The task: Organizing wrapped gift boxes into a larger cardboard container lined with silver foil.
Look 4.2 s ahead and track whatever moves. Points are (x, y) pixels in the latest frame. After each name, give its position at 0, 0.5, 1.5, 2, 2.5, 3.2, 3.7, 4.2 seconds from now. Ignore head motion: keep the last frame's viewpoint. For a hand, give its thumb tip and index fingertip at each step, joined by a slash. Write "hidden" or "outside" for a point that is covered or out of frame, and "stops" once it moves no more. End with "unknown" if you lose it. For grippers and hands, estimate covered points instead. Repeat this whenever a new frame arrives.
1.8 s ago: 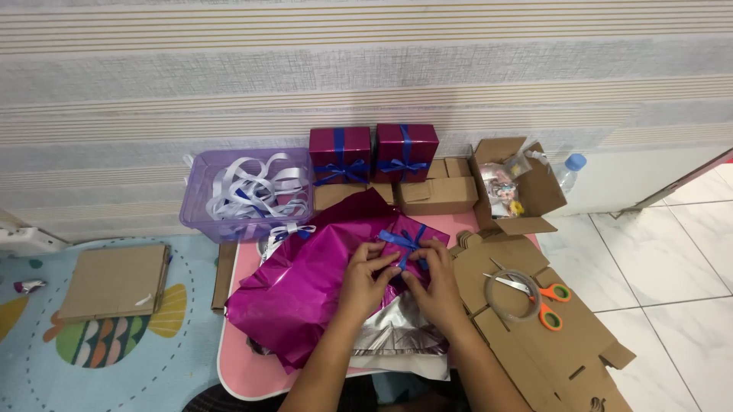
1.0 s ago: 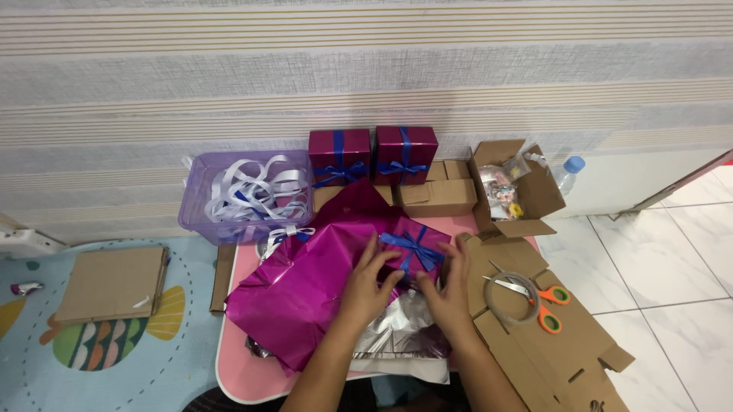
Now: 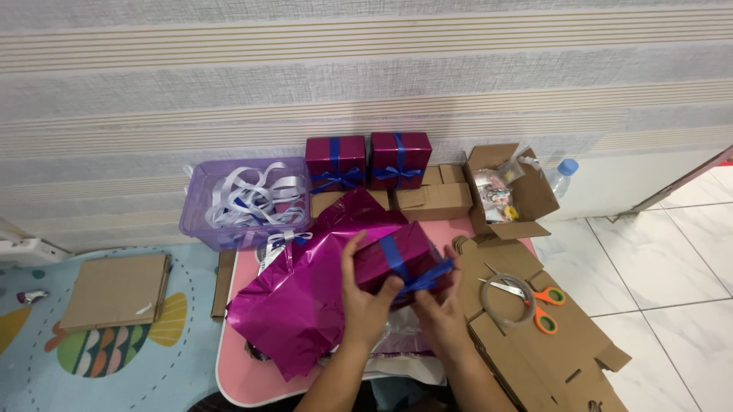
magenta gift box with blue ribbon: (399, 265) (392, 273) (476, 236) (502, 143) (407, 147) (399, 159) stops
magenta gift box with blue ribbon: (399, 160) (399, 160) (402, 160) (421, 177) (394, 261) (380, 270) (384, 269) (385, 261)
left hand: (401, 279)/(364, 232) (400, 285)/(374, 243) (387, 169)/(405, 140) (408, 185)/(422, 177) (369, 279)/(384, 261) (350, 285)/(376, 275) (372, 283)/(365, 275) (373, 277)/(367, 266)
right hand: (415, 295)/(447, 245) (426, 307)/(435, 250) (491, 256)/(490, 221) (519, 157)/(538, 131) (429, 151)/(427, 127) (401, 270)/(388, 253) (391, 257)/(372, 250) (400, 257)/(382, 245)

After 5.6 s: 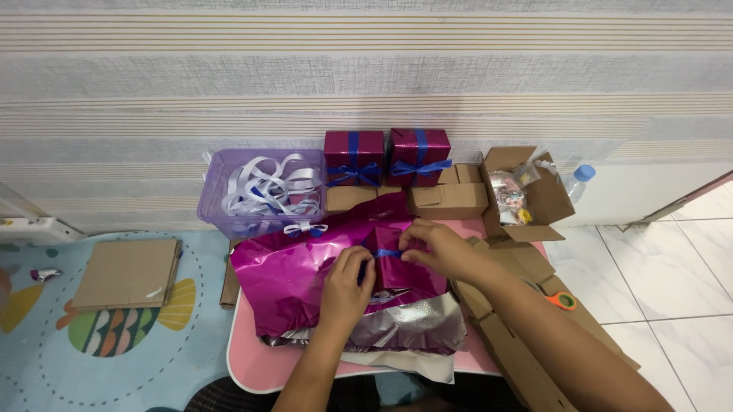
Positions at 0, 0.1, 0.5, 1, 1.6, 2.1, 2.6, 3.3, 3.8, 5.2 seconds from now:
left hand: (372, 261)/(372, 260) (372, 263)/(372, 262) (390, 286)/(381, 242) (391, 287)/(382, 240) (389, 285)/(384, 239) (388, 284)/(385, 238) (388, 282)/(386, 236) (398, 284)/(391, 242) (406, 284)/(396, 241) (409, 286)/(397, 247)
right hand: (402, 260)/(405, 251) (402, 260)/(407, 254) (396, 259)/(396, 252) (404, 246)/(401, 239) (404, 266)/(402, 258) (403, 263)/(402, 255) (400, 270)/(399, 263) (411, 263)/(412, 256) (418, 266)/(412, 256) (421, 262)/(424, 258)

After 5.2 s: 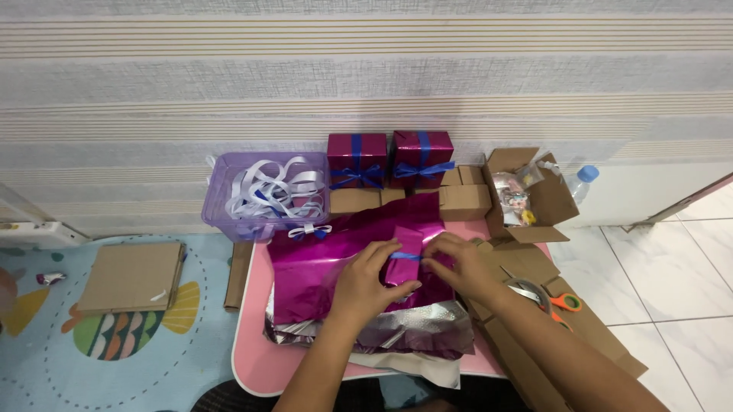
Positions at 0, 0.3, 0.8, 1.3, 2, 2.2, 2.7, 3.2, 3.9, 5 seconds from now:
magenta gift box with blue ribbon: (404, 259) (408, 257) (408, 267) (414, 269) (414, 258) stops
left hand: (413, 287)/(401, 248) (417, 285)/(406, 249) (410, 245)/(408, 246) (408, 243)/(412, 245) (417, 268)/(416, 242) (419, 270)/(417, 246) (420, 270)/(414, 246) (419, 269)/(413, 247) (417, 269)/(417, 220) (419, 261)/(412, 251)
right hand: (424, 263)/(427, 259) (426, 256)/(427, 253) (426, 256)/(425, 249) (432, 251)/(429, 247) (439, 269)/(435, 262) (445, 246)/(435, 245) (433, 243)/(429, 245) (426, 257)/(426, 252) (431, 253)/(418, 239) (426, 267)/(435, 245)

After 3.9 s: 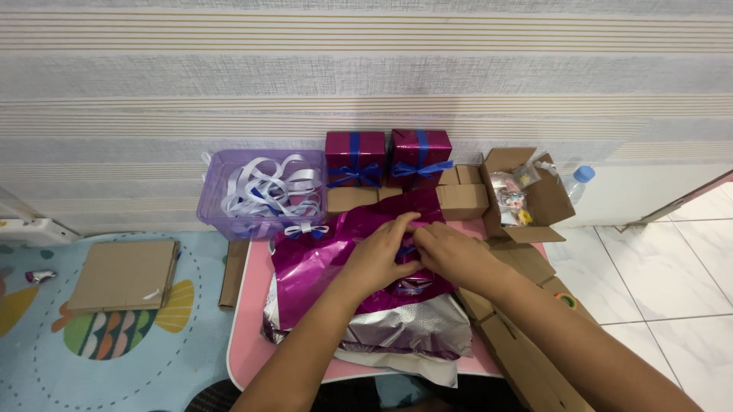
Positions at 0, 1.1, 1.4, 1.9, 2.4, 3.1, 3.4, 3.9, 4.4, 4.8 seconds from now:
magenta gift box with blue ribbon: (412, 257) (417, 257) (416, 256) (410, 252) (415, 248) (487, 150) (498, 145) (476, 147) (473, 148) (466, 161)
magenta and silver foil wrapping paper: (344, 254) (344, 254) (344, 254) (344, 254) (344, 254) (382, 297) (384, 295) (386, 293) (387, 292) (390, 299)
left hand: (414, 267)/(415, 218) (416, 259)/(409, 249) (409, 249)/(405, 243) (398, 222)/(404, 218) (412, 286)/(400, 206) (375, 327)/(380, 294) (371, 330)/(379, 295) (370, 329)/(378, 292) (373, 327)/(378, 291) (395, 289)/(395, 262)
right hand: (429, 251)/(415, 236) (423, 264)/(432, 243) (428, 258)/(425, 233) (407, 274)/(412, 232) (422, 263)/(426, 222) (513, 171)/(522, 131) (518, 164)/(522, 120) (498, 156)/(492, 118) (492, 158)/(483, 120) (481, 167)/(473, 140)

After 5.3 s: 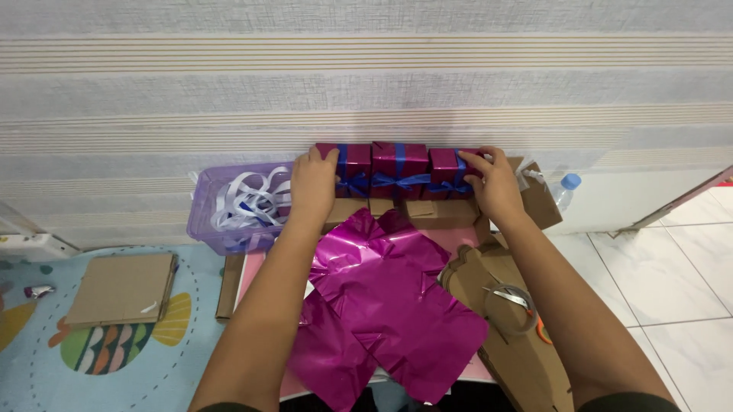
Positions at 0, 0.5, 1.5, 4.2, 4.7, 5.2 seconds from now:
magenta and silver foil wrapping paper: (384, 303) (384, 303) (384, 303) (373, 287) (371, 286) (363, 287)
left hand: (337, 179)/(334, 152) (341, 173)/(339, 154) (278, 250)/(289, 227) (401, 282)/(384, 266) (400, 284)/(392, 272) (404, 288)/(392, 292)
right hand: (466, 177)/(459, 155) (467, 176)/(468, 155) (446, 363)/(438, 336) unknown

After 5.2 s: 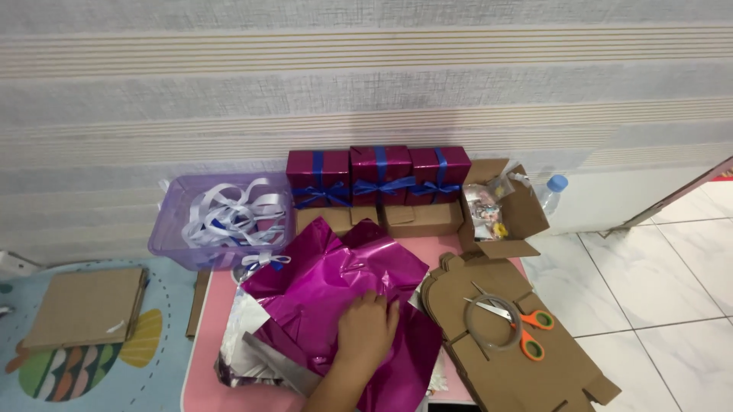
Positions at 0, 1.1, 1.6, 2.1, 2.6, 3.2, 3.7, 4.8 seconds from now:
magenta and silver foil wrapping paper: (346, 309) (343, 304) (354, 326) (350, 328) (351, 322) (348, 325) (346, 333) (381, 356)
left hand: (393, 304)/(380, 307) (350, 345)/(336, 321) (306, 365)/(294, 321) (283, 342)/(278, 303) (284, 355)/(292, 330) outside/(311, 356) (284, 381)/(196, 319) (293, 364)/(295, 356)

